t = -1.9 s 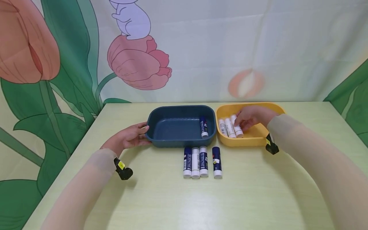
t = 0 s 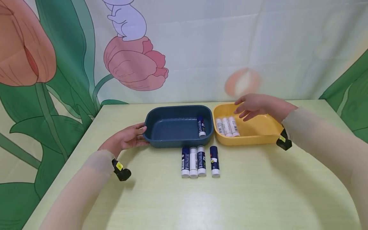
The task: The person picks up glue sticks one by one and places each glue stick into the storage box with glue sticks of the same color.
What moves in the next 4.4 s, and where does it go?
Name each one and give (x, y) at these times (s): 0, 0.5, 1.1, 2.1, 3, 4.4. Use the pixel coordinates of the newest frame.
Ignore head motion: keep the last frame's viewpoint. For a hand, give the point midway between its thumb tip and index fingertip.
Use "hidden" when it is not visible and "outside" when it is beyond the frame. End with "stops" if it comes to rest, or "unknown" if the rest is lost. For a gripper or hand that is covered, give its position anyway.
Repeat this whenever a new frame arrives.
blue glue stick with blue cap: (214, 162) (214, 162) (214, 162) (215, 161) (216, 161) (217, 122)
right hand: (225, 110) (230, 106) (221, 131) (208, 149) (205, 150) (205, 113)

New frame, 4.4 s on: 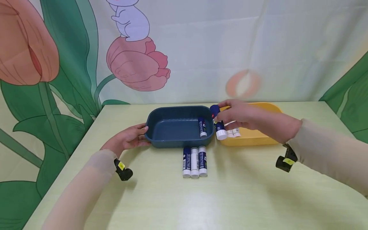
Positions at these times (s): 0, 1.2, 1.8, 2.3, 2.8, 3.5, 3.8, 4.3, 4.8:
blue glue stick with blue cap: (219, 123) (200, 86) (191, 92) (191, 108) (193, 121) (196, 127) (197, 131) (197, 132) (195, 127)
right hand: (207, 114) (192, 84) (185, 89) (184, 104) (187, 115) (189, 121) (189, 123) (189, 123) (191, 106)

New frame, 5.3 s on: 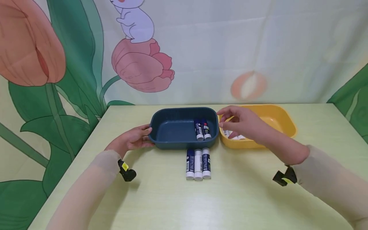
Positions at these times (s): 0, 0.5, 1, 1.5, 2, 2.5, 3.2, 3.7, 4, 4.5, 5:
blue glue stick with white cap: (206, 164) (206, 164) (206, 164) (206, 163) (207, 164) (210, 166) (211, 168) (209, 164) (208, 149) (204, 106) (190, 83)
right hand: (210, 121) (207, 148) (202, 150) (201, 152) (201, 153) (201, 154) (201, 155) (200, 151) (199, 137) (196, 101) (183, 80)

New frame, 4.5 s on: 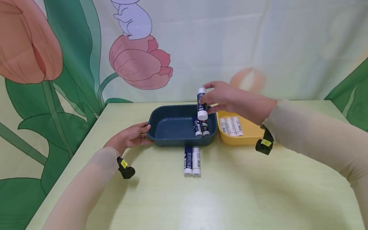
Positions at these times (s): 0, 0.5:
blue glue stick with white cap: (202, 103) (188, 80)
right hand: (194, 98) (181, 78)

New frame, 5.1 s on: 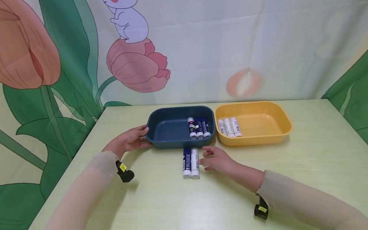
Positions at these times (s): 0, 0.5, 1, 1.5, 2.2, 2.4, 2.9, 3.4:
white glue stick: (195, 163) (195, 163) (195, 163) (198, 164) (210, 159) (220, 148) (252, 105) (258, 75)
right hand: (194, 151) (191, 151) (191, 151) (192, 152) (201, 146) (209, 136) (236, 97) (241, 73)

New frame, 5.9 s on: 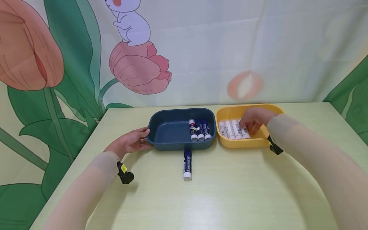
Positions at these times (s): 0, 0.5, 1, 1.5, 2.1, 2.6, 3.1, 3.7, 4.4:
blue glue stick with blue cap: (187, 165) (187, 165) (187, 165) (187, 165) (188, 165) (191, 166) (191, 164) (190, 148) (188, 102)
right hand: (229, 125) (230, 107) (208, 125) (188, 153) (185, 154) (185, 154) (185, 152) (183, 137) (181, 97)

